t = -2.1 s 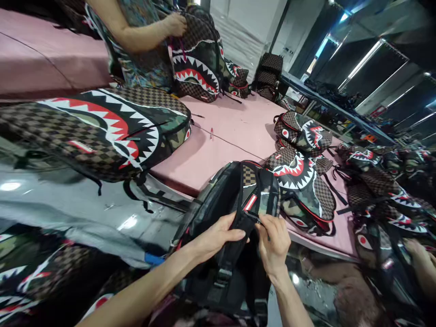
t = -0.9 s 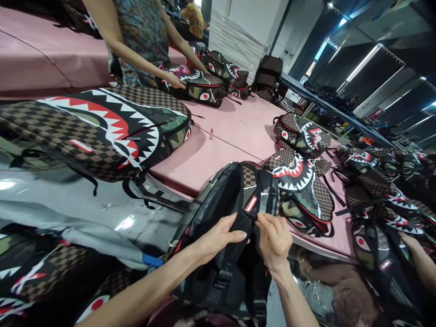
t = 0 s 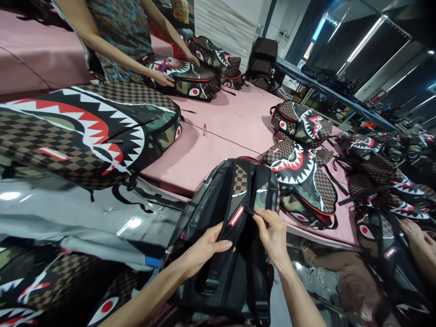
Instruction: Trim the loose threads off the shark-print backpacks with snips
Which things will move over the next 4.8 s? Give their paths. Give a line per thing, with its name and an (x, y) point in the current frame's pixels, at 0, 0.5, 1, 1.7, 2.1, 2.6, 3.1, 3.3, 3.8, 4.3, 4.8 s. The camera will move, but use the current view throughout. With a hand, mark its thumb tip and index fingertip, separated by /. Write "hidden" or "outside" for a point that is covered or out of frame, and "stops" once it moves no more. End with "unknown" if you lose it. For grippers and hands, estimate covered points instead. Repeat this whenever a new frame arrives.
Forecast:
checkered and camouflage shark-print backpack: (228, 238) (228, 235) (229, 230) (230, 228) (242, 221) (247, 200) (250, 202) (248, 205) (248, 212) (238, 210) (233, 210)
small metal thread snips: (250, 212) (251, 212) (298, 235) (272, 241) (297, 194) (292, 194) (295, 201) (294, 200) (292, 202) (292, 204) (291, 207)
left hand: (235, 247)/(241, 226) (236, 245)/(241, 225) (196, 246)/(213, 252) (196, 216)/(194, 210) (257, 149)/(258, 147) (276, 153)/(277, 153) (281, 162)/(271, 162) (280, 162)/(271, 164) (239, 210)/(251, 188) (211, 137)/(212, 147) (210, 136)/(211, 140)
right hand: (257, 215)/(252, 212) (256, 215)/(252, 211) (286, 235)/(283, 231) (263, 242)/(263, 242) (289, 191)/(288, 197) (284, 194)/(284, 195) (291, 198)/(282, 203) (290, 198)/(280, 200) (287, 201)/(279, 202) (284, 202)/(277, 203) (284, 203)/(278, 205)

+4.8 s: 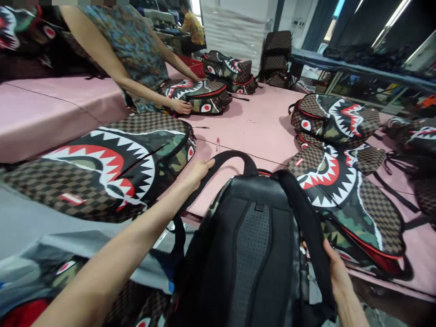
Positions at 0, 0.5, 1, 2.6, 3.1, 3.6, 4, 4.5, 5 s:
checkered and camouflage shark-print backpack: (249, 254) (250, 240) (245, 240) (250, 272) (250, 294) (251, 280) (252, 276) (252, 271) (256, 270)
small metal thread snips: (334, 250) (335, 257) (268, 212) (281, 219) (275, 276) (286, 252) (285, 252) hidden hidden
left hand: (218, 158)/(221, 160) (255, 171)/(253, 173) (248, 172)/(247, 176) (268, 206)/(258, 212) (263, 215)/(257, 222) (262, 232)/(264, 229) (267, 227)/(265, 230) (263, 225)/(262, 231) (263, 225)/(260, 231)
right hand: (321, 241)/(312, 240) (324, 252)/(326, 243) (267, 213)/(265, 199) (276, 220)/(282, 224) (279, 263)/(279, 264) (285, 245)/(275, 237) (284, 238)/(277, 235) (281, 217)/(280, 214) (272, 220)/(271, 220)

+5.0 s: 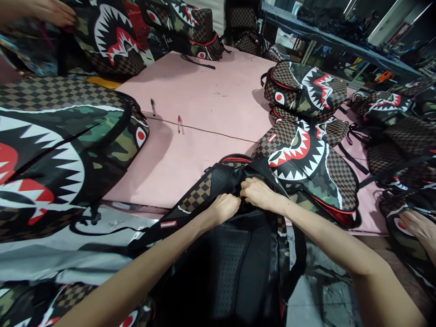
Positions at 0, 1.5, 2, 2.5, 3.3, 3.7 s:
checkered and camouflage shark-print backpack: (232, 250) (218, 285) (214, 287) (210, 313) (218, 297) (216, 290)
right hand: (246, 199)/(245, 200) (246, 282)/(251, 274) (246, 247)/(246, 250) (253, 235)/(254, 238) (251, 239)/(253, 240) (236, 251)/(243, 254)

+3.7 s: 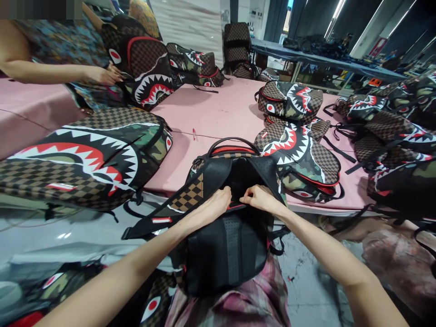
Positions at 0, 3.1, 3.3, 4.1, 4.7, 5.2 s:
checkered and camouflage shark-print backpack: (228, 223) (230, 203) (234, 205) (228, 204) stops
small metal thread snips: hidden (289, 214) (293, 216) (286, 216) (246, 206) (205, 196)
right hand: (240, 200)/(245, 204) (281, 210)/(284, 220) (282, 211)/(287, 222) (279, 213)/(283, 217) (284, 212)/(286, 216) (209, 197)/(212, 197)

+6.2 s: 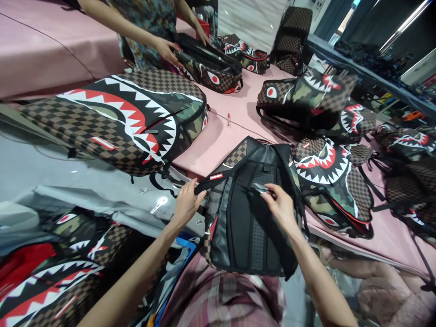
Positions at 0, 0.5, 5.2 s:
checkered and camouflage shark-print backpack: (252, 209) (261, 217) (275, 222)
small metal thread snips: (261, 189) (311, 231) (328, 223)
left hand: (206, 193)/(204, 185) (251, 244)/(252, 239) (243, 253)/(243, 233)
right hand: (266, 194)/(267, 187) (304, 226)/(306, 219) (323, 220)/(315, 212)

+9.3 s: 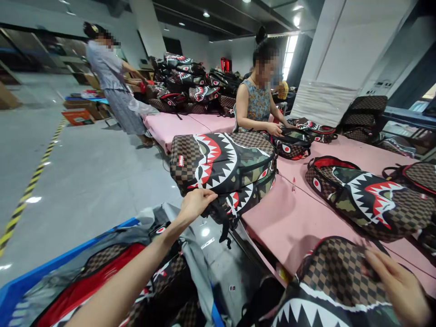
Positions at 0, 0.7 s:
left hand: (215, 195)/(214, 199) (204, 199)/(207, 206)

